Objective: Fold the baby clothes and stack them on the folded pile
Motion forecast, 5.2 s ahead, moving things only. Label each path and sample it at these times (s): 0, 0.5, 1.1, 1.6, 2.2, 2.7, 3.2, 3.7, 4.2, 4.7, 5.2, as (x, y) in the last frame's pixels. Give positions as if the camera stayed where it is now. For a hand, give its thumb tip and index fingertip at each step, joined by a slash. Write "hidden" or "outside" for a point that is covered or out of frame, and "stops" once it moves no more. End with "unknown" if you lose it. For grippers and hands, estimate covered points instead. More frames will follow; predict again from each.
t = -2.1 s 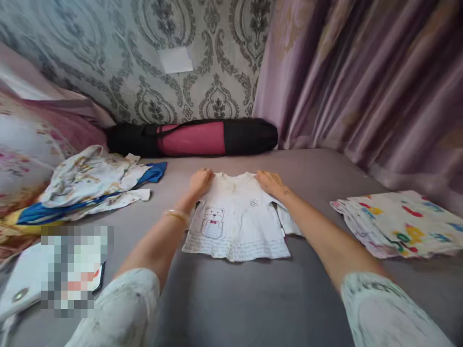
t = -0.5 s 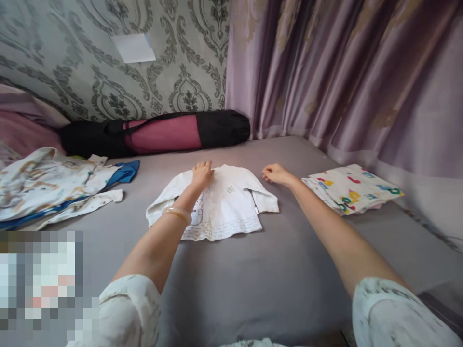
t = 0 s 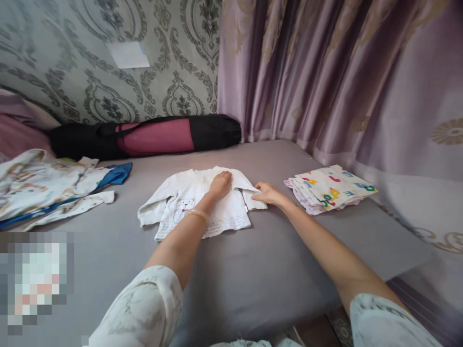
left hand: (230, 179)/(232, 175) (235, 180)/(234, 174) (233, 180)/(233, 173) (238, 181)/(233, 172) (235, 181)/(232, 172) (238, 181)/(232, 172) (194, 180)/(191, 174) (150, 197)/(145, 196) (152, 205)/(147, 205) (155, 212)/(149, 213) (124, 198)/(133, 192)
right hand: (254, 197)/(254, 191) (281, 190)/(273, 187) (272, 181)/(271, 180) (278, 180)/(273, 177) (233, 179)/(237, 173) (261, 183)/(263, 175) (228, 178)/(228, 170) unknown

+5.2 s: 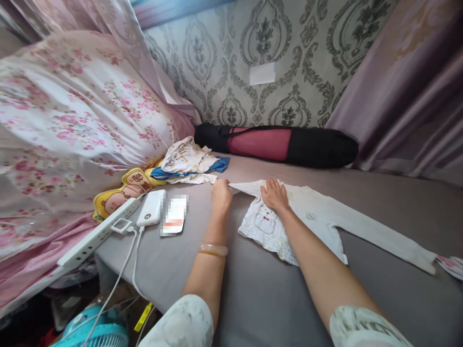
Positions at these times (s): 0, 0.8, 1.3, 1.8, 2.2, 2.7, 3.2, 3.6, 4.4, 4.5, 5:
white long-sleeved baby shirt with bear print: (293, 220) (292, 221) (292, 221) (291, 221) (291, 222) (291, 222) (290, 222) (286, 218) (289, 222) (289, 224) (293, 229)
left hand: (225, 188)/(230, 184) (218, 183)/(215, 186) (219, 180)/(218, 180) (214, 184)/(215, 182) (257, 187)/(259, 189) (240, 191)/(236, 184) (233, 187)/(230, 181) (250, 195)/(251, 187) (277, 244)/(281, 226) (276, 248)/(283, 233) (277, 267)/(286, 267)
right hand: (262, 187)/(267, 182) (262, 187)/(267, 181) (262, 187)/(267, 182) (262, 187)/(266, 181) (263, 187)/(267, 181) (262, 187)/(267, 181) (262, 185)/(266, 180) (305, 209)/(304, 199) (294, 256)/(292, 233) (294, 264)/(290, 238) (296, 302)/(287, 270)

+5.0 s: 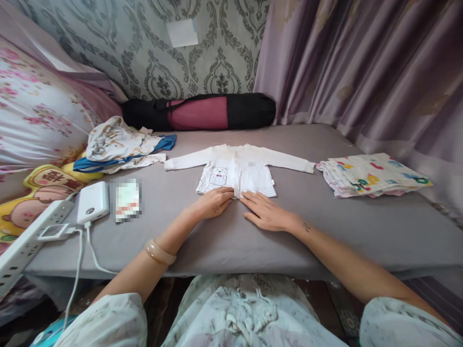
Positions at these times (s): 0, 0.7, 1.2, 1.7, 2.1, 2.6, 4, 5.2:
left hand: (230, 200)/(238, 198) (232, 185)/(229, 193) (234, 194)/(237, 196) (200, 178)/(199, 182) (203, 177)/(201, 188) (205, 180)/(202, 186) (223, 192)/(226, 192) (208, 185)/(208, 178)
right hand: (245, 213)/(239, 200) (243, 183)/(241, 185) (239, 192)/(232, 191) (273, 179)/(275, 184) (271, 180)/(271, 186) (268, 184)/(272, 188) (236, 203)/(233, 197) (217, 181)/(214, 176)

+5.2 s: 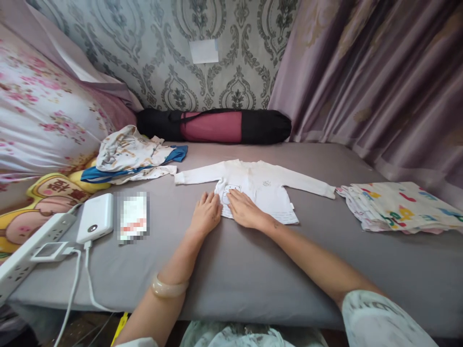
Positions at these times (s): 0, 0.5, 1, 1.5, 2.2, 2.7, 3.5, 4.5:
left hand: (220, 205)/(220, 197) (221, 207)/(219, 197) (208, 201)/(212, 195) (206, 198)/(209, 193) (250, 221)/(252, 206) (252, 222)/(253, 208) (246, 217)/(241, 200) (243, 211)/(239, 200)
right hand: (231, 203)/(227, 195) (223, 177)/(226, 169) (217, 190)/(226, 180) (203, 234)/(209, 214) (248, 193)/(250, 187) (256, 168)/(260, 163) (229, 168)/(234, 161) (314, 179)/(309, 173)

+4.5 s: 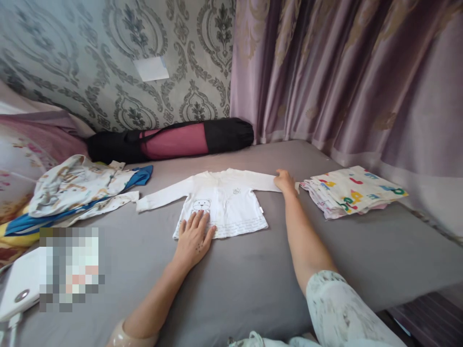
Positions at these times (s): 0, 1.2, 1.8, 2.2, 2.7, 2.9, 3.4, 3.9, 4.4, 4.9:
left hand: (212, 227)/(209, 215) (247, 184)/(247, 175) (253, 187)/(248, 173) (239, 173)/(238, 170) (216, 172)/(214, 174) (217, 176)/(211, 171) (210, 180)/(213, 175) (206, 184)/(210, 178) (205, 188)/(210, 178) (218, 184)/(222, 174)
right hand: (279, 178)/(275, 172) (279, 162)/(282, 163) (268, 155)/(269, 153) (243, 163)/(245, 158) (215, 188)/(211, 178) (223, 183)/(216, 181) (239, 181)/(239, 174) (239, 183)/(241, 175) (239, 183)/(241, 175) (221, 186)/(218, 177)

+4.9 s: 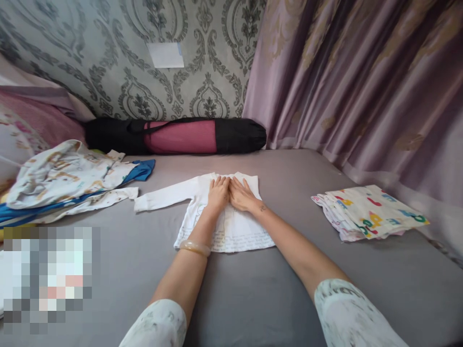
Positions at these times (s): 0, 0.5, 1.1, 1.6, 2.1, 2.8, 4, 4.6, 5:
left hand: (226, 189)/(231, 178) (227, 189)/(227, 181) (227, 189)/(218, 180) (227, 188)/(216, 179) (218, 194)/(213, 182) (155, 192)/(149, 191) (144, 180)/(140, 185) (162, 164)/(164, 169) (208, 165)/(208, 169)
right hand: (229, 192)/(226, 180) (232, 190)/(234, 180) (244, 186)/(251, 178) (244, 186)/(251, 177) (233, 184)/(237, 175) (208, 191)/(211, 181) (192, 192)/(192, 190) (189, 189)/(188, 178) (233, 178)/(226, 181)

